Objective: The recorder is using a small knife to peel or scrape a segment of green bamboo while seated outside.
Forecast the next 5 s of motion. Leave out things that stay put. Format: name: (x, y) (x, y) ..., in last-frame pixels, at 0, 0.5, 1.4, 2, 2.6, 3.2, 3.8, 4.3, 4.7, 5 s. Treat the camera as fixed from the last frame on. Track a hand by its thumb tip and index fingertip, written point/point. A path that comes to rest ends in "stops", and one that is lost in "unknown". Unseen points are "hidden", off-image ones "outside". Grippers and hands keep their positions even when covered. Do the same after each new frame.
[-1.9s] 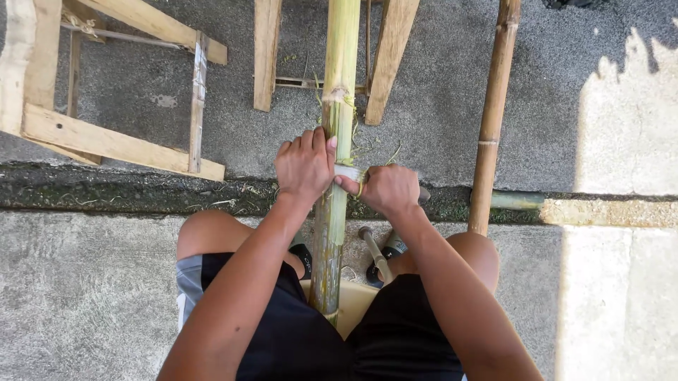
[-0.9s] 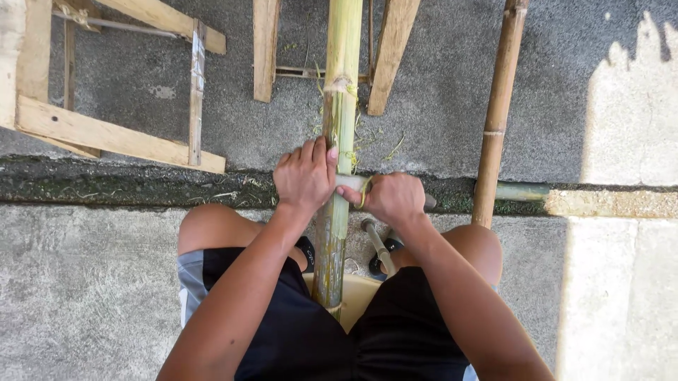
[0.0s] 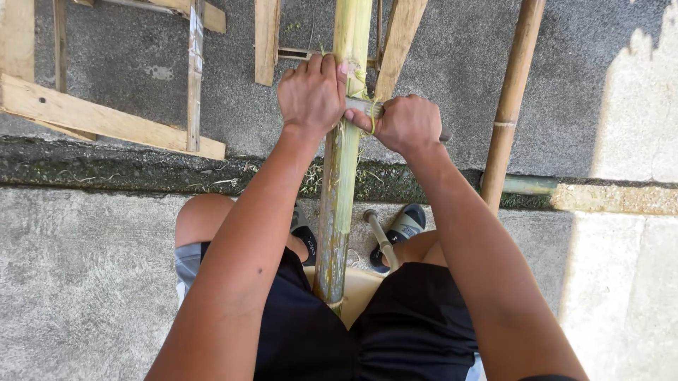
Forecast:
small knife with dark handle: (369, 108) (368, 94) (414, 215) (393, 226) (337, 267) (336, 259) (335, 247) (338, 217) (341, 175) (344, 149)
green bamboo pole: (343, 146) (342, 149) (335, 146) (309, 156) (309, 159) (315, 161) (316, 163) (318, 158) (326, 151) (326, 163)
left hand: (339, 65)/(328, 68) (341, 48)/(328, 53) (343, 265)/(308, 226) (284, 242)/(287, 234) (303, 238)/(298, 224) (304, 229)/(299, 210) (302, 213)/(299, 201) (303, 183)/(303, 175) (306, 138)/(307, 138) (307, 108)/(308, 112)
right hand: (344, 122)/(392, 136) (344, 105)/(396, 118) (409, 228)/(416, 235) (395, 260)/(413, 258) (315, 272)/(361, 273) (311, 266)/(360, 267) (311, 254)/(359, 254) (312, 226)/(363, 228) (313, 186)/(367, 191) (316, 159)/(371, 166)

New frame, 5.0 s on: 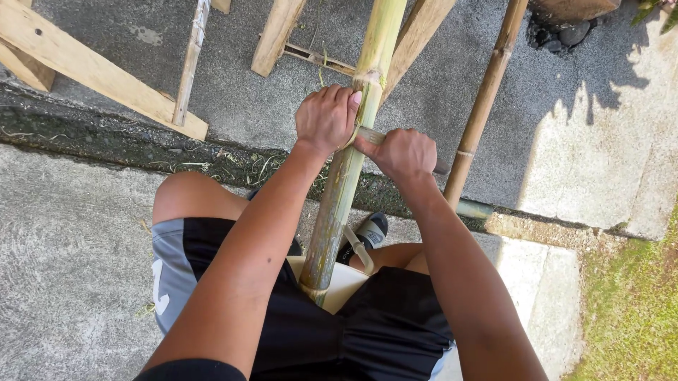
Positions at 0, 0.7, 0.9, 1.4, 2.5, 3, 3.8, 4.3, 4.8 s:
small knife with dark handle: (377, 139) (385, 89) (381, 86) (366, 215) (369, 224) (392, 118) (365, 240) (358, 248) (358, 237)
green bamboo pole: (351, 150) (350, 140) (350, 136) (360, 140) (362, 152) stops
left hand: (356, 94)/(348, 99) (365, 39)/(355, 47) (376, 32)/(361, 38) (349, 180)/(345, 167) (348, 187)/(339, 172) (374, 72)/(364, 70) (343, 204)/(333, 184) (330, 214)/(325, 201) (334, 200)/(330, 194)
right hand: (350, 143)/(393, 159) (355, 96)/(403, 114) (359, 88)/(395, 112) (348, 214)/(381, 226) (342, 230)/(380, 235) (366, 122)/(404, 143) (343, 242)/(380, 247) (332, 254)/(376, 261) (335, 243)/(376, 251)

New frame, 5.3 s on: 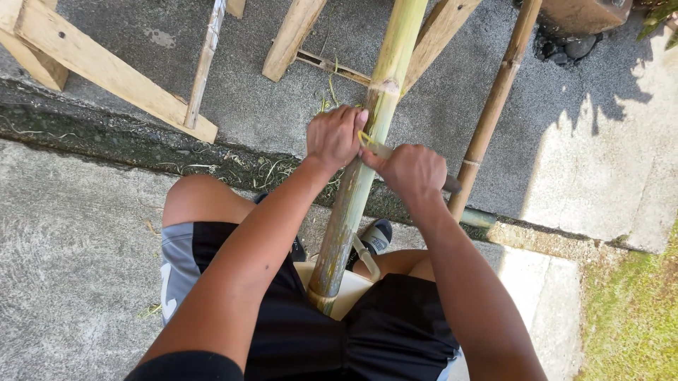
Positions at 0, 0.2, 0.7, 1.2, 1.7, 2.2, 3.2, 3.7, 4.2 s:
small knife with dark handle: (383, 152) (389, 123) (390, 101) (386, 93) (364, 237) (360, 245) (367, 214) (370, 197) (372, 189)
left hand: (363, 112)/(356, 120) (369, 80)/(360, 94) (374, 51)/(363, 63) (395, 60)/(371, 57) (338, 196)/(334, 196) (334, 208)/(332, 210) (345, 174)/(338, 190) (349, 157)/(342, 173) (351, 149)/(344, 167)
right hand: (358, 159)/(400, 178) (363, 130)/(408, 150) (364, 105)/(409, 123) (375, 99)/(392, 137) (340, 239)/(382, 246) (336, 252)/(379, 261) (342, 218)/(385, 234) (346, 203)/(389, 220) (349, 195)/(391, 210)

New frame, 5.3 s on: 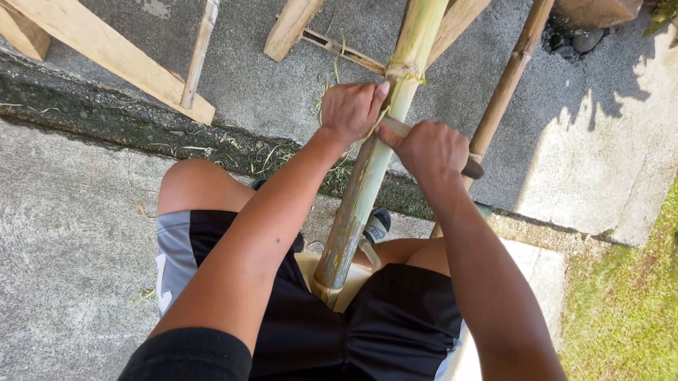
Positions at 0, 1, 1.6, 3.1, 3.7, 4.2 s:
small knife with dark handle: (400, 130) (386, 192) (384, 202) (383, 211) (395, 168) (400, 165)
left hand: (384, 84)/(370, 105) (367, 143)/(354, 147) (358, 169)/(348, 178) (363, 165)/(358, 158) (370, 136)/(362, 134) (381, 115)/(371, 112)
right hand: (374, 137)/(419, 158) (363, 191)/(401, 207) (357, 214)/(398, 228) (361, 210)/(404, 223) (368, 185)/(412, 200) (377, 163)/(422, 181)

